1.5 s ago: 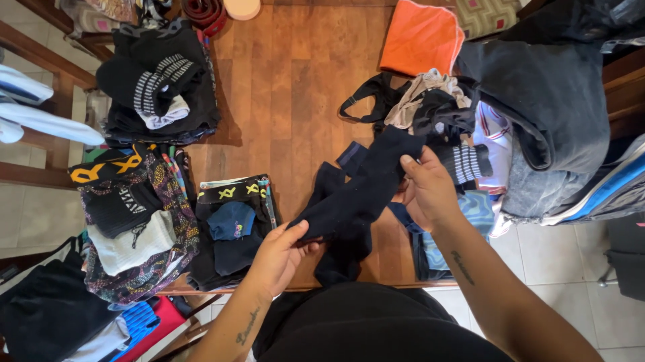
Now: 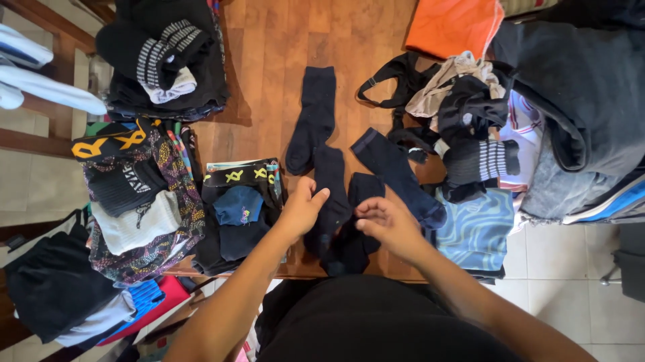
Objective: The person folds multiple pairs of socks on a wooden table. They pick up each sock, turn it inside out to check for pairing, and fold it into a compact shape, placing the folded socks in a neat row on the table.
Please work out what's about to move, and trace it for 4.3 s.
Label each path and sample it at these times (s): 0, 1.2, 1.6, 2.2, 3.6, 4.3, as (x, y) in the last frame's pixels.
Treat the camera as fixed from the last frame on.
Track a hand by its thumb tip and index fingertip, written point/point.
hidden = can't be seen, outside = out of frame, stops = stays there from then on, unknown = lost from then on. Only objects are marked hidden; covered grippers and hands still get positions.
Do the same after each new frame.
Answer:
dark sock with teal logo: (331, 196) (341, 213) (385, 240) (350, 199) (330, 185) (330, 185)
dark navy sock: (358, 226) (358, 226) (358, 226) (358, 226) (394, 213) (392, 251)
left hand: (326, 192)/(316, 194) (351, 240)/(350, 193) (371, 265)/(400, 223) (332, 241)/(324, 209) (337, 259)/(344, 251) (314, 253)/(327, 270)
right hand: (359, 226)/(358, 211) (445, 282)/(453, 292) (435, 248)/(413, 253) (349, 162)/(351, 149) (423, 154)/(425, 155) (462, 234)/(470, 238)

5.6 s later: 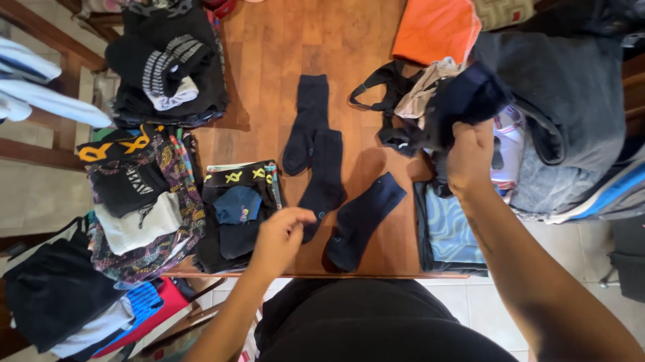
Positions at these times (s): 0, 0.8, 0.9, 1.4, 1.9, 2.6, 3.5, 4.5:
dark navy sock: (466, 101) (381, 164) (383, 158) (425, 205) (415, 198) (404, 201) (406, 181) (378, 168)
left hand: (303, 225)/(318, 218) (341, 136)/(338, 125) (357, 161)/(355, 148) (398, 208)/(394, 214) (389, 205)/(390, 204) (367, 206)/(359, 188) (392, 205)/(386, 181) (358, 177)/(357, 167)
right hand: (457, 120)/(461, 98) (396, 203)/(397, 186) (403, 196)/(416, 165) (395, 194)/(389, 191) (397, 190)/(385, 175) (405, 207)/(400, 196) (398, 176)/(398, 166) (373, 175)/(385, 177)

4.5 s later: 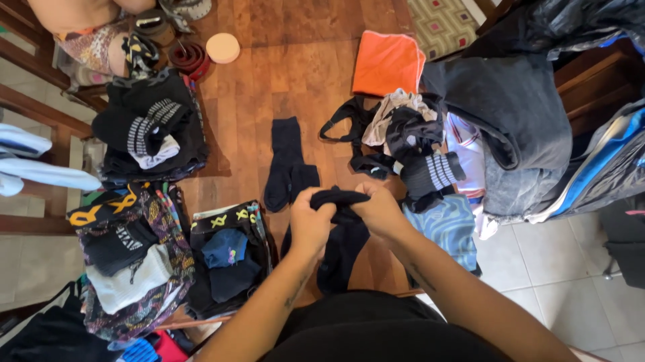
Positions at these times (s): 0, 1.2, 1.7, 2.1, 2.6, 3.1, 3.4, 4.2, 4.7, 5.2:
dark navy sock: (339, 199) (364, 216) (402, 201) (387, 202) (391, 207) (394, 220) (395, 218) (369, 231) (351, 223) (357, 237)
left hand: (332, 208)/(330, 198) (345, 194)/(336, 185) (273, 173)/(280, 183) (361, 222)/(348, 198) (327, 212)/(323, 212) (357, 229)/(352, 223) (308, 213)/(322, 223) (346, 217)/(342, 205) (256, 197)/(270, 214) (290, 233)/(294, 234)
right hand: (346, 204)/(357, 204) (368, 234)/(349, 222) (414, 196)/(396, 193) (408, 227)/(408, 240) (406, 242)/(397, 237) (410, 242)/(408, 253) (414, 241)/(413, 250) (374, 243)/(363, 235) (422, 203)/(424, 206) (415, 211)/(409, 209)

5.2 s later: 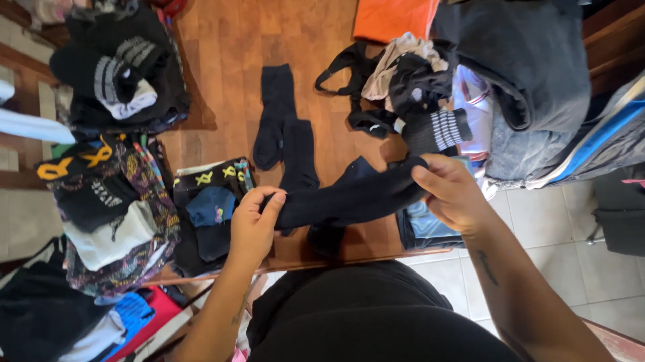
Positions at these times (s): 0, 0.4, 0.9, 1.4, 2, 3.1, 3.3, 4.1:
dark navy sock: (329, 233) (329, 233) (329, 233) (329, 233) (329, 233) (350, 186) (355, 199) (352, 202)
dark navy sock: (351, 199) (345, 205) (343, 198) (336, 185) (320, 181) stops
left hand: (278, 193)/(283, 194) (273, 206)/(285, 217) (296, 221)/(297, 215) (323, 230)/(307, 224) (306, 222)/(293, 225) (351, 243)/(341, 220) (334, 233)/(335, 222) (331, 243)/(320, 245)
right hand: (416, 172)/(409, 170) (390, 156)/(387, 156) (377, 178)/(376, 152) (344, 146)/(346, 123) (348, 193)/(344, 178) (391, 217)/(388, 186) (404, 191)/(399, 182) (368, 173)/(375, 160)

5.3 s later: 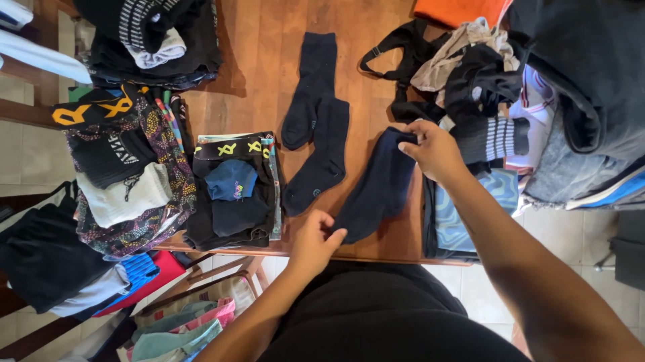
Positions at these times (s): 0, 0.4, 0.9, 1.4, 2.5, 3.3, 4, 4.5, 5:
dark sock with teal logo: (312, 88) (312, 88) (312, 88) (312, 88) (312, 88) (313, 86) (357, 165) (346, 196) (347, 155)
dark sock with teal logo: (324, 156) (324, 156) (333, 166) (344, 169) (339, 121) stops
left hand: (342, 232)/(329, 225) (316, 192)/(301, 171) (335, 178)/(320, 175) (341, 195)/(351, 180) (331, 203)/(326, 173) (319, 113)/(310, 98) (362, 197)/(349, 146) (324, 206)/(326, 171) (325, 202)/(318, 193)
right hand: (402, 148)/(406, 134) (390, 145)/(397, 128) (343, 152)/(343, 154) (362, 137)/(358, 146) (357, 172)/(359, 167) (446, 276)/(446, 271) (377, 185)/(384, 170) (410, 196)/(363, 225) (354, 108)/(356, 112)

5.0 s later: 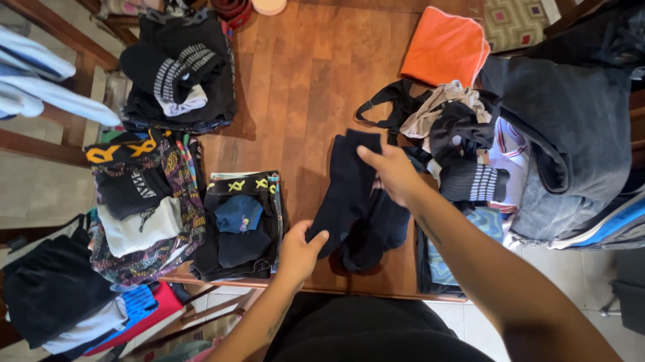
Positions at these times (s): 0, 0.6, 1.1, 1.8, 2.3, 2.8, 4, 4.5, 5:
dark sock with teal logo: (348, 191) (338, 191) (339, 185) (310, 150) stops
dark navy sock: hidden hidden hidden (388, 211) (388, 211) (388, 211) (388, 211) (388, 211) (365, 196)
dark navy sock: (379, 229) (379, 229) (379, 229) (379, 229) (384, 215) (410, 237) (428, 251) (412, 258) (412, 258)
left hand: (328, 233)/(321, 225) (324, 225)/(311, 218) (320, 216)/(310, 211) (356, 257)/(341, 243) (344, 256)/(332, 253) (349, 261)/(343, 244) (371, 257)/(376, 248) (336, 247)/(325, 248) (330, 247)/(321, 240)
right hand: (354, 150)/(356, 154) (347, 144)/(349, 138) (343, 133)/(350, 126) (402, 204)/(417, 177) (421, 200)/(427, 191) (442, 228)/(431, 216) (448, 248)/(453, 238) (436, 222)/(461, 203) (385, 171)/(386, 156)

